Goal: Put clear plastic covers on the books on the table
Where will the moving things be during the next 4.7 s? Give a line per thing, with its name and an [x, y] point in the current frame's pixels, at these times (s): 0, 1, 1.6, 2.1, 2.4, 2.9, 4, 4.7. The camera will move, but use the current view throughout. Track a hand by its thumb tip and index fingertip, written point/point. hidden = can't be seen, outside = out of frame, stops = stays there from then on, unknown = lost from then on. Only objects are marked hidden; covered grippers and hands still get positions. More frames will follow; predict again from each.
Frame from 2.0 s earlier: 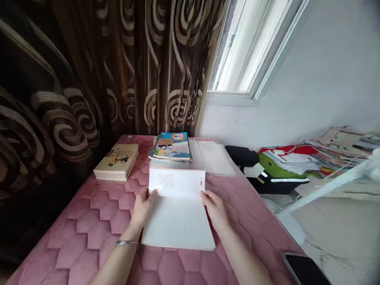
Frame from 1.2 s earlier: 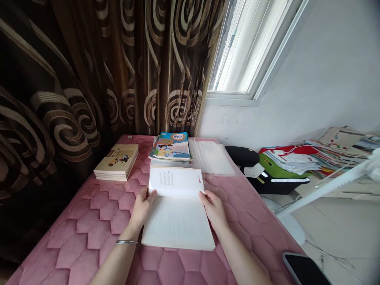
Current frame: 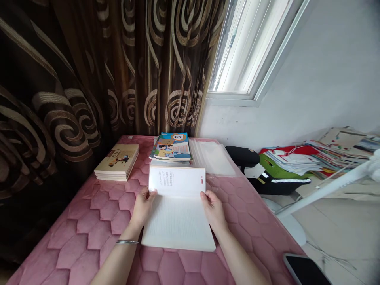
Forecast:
left hand: [157, 189]/[157, 190] [156, 189]/[155, 191] [156, 190]/[155, 193] [156, 190]/[155, 191] [155, 189]/[155, 191] [155, 191]/[155, 193] [156, 191]/[154, 189] [150, 197]/[147, 190]
right hand: [201, 192]/[199, 196] [199, 194]/[201, 200] [200, 193]/[201, 197] [200, 194]/[199, 195] [200, 193]/[200, 197] [201, 193]/[201, 198] [200, 194]/[198, 193] [199, 193]/[195, 188]

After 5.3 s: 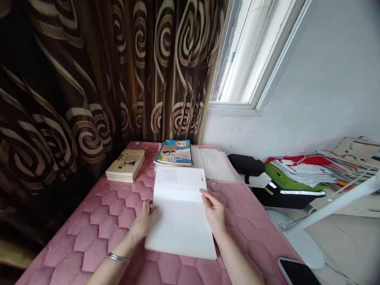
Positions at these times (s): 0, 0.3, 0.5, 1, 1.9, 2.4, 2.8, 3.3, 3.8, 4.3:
beige illustrated paperback book: [180, 211] [178, 218] [180, 220] [178, 219] [177, 216] stops
right hand: [203, 195]/[199, 191] [198, 200]/[194, 194] [198, 199]/[194, 195] [188, 203]/[186, 194] [180, 201]/[181, 193] [174, 188]/[179, 181] [183, 190]/[192, 182] [184, 190]/[193, 182] [172, 187]/[178, 181] [184, 190]/[192, 183]

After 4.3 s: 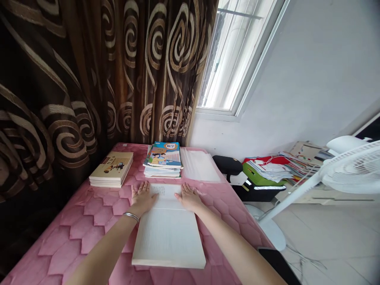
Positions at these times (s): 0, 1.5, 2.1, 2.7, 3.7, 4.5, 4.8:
left hand: [156, 194]/[150, 185] [152, 207]/[147, 199] [152, 206]/[147, 199] [181, 214]/[178, 202] [194, 213]/[188, 202] stops
right hand: [175, 193]/[182, 186] [145, 192]/[152, 191] [156, 202]/[154, 198] [186, 204]/[183, 205] [188, 199]/[192, 200] [186, 198]/[191, 199] [186, 188]/[189, 191]

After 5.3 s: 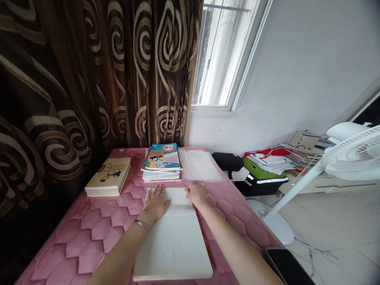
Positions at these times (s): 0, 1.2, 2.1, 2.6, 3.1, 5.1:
beige illustrated paperback book: [171, 226] [170, 226] [171, 227] [172, 227] [176, 213] [163, 215]
left hand: [170, 199]/[164, 187] [152, 203]/[147, 192] [185, 271]/[189, 255] [169, 262]/[174, 251] [141, 210]/[148, 207] unknown
right hand: [185, 189]/[186, 188] [177, 193]/[179, 187] [169, 189]/[175, 186] [181, 189]/[185, 195] [205, 206]/[207, 213] [179, 210]/[178, 194]

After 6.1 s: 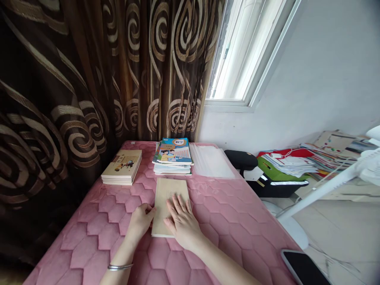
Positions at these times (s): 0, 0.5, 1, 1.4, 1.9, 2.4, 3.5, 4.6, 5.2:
beige illustrated paperback book: [172, 206] [172, 206] [173, 207] [173, 207] [174, 207] [182, 203] stops
left hand: [156, 207]/[153, 215] [155, 211]/[158, 209] [153, 211]/[158, 210] [153, 211]/[158, 211] [155, 209]/[161, 211] [166, 205]/[168, 204] [169, 208]/[169, 208] [169, 209]/[169, 211] [168, 209]/[167, 206]
right hand: [165, 219]/[167, 200] [161, 215]/[161, 200] [155, 189]/[155, 181] [154, 196]/[156, 184] [189, 210]/[184, 203] [191, 210]/[189, 200] [181, 220]/[185, 202] [168, 197]/[163, 188] [177, 204]/[179, 191]

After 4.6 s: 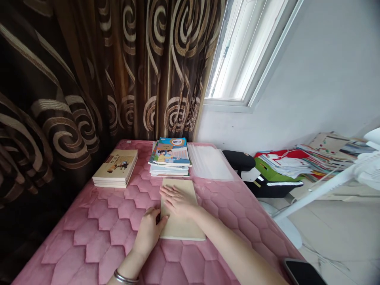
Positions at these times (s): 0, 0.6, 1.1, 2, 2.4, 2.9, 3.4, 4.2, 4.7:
beige illustrated paperback book: [180, 207] [179, 208] [178, 208] [172, 212] [177, 214] [178, 207] stops
left hand: [165, 215]/[165, 217] [164, 215]/[163, 212] [164, 225]/[163, 215] [181, 237]/[192, 221] [204, 256]/[200, 229] [155, 212]/[158, 205] [158, 213]/[164, 210] [185, 192]/[181, 180] [166, 196]/[167, 182]
right hand: [164, 202]/[159, 191] [174, 210]/[176, 194] [182, 208]/[186, 194] [191, 196]/[177, 200] [188, 204]/[184, 205] [189, 197]/[185, 197] [192, 199]/[192, 195] [192, 205]/[187, 194] [192, 204]/[186, 194]

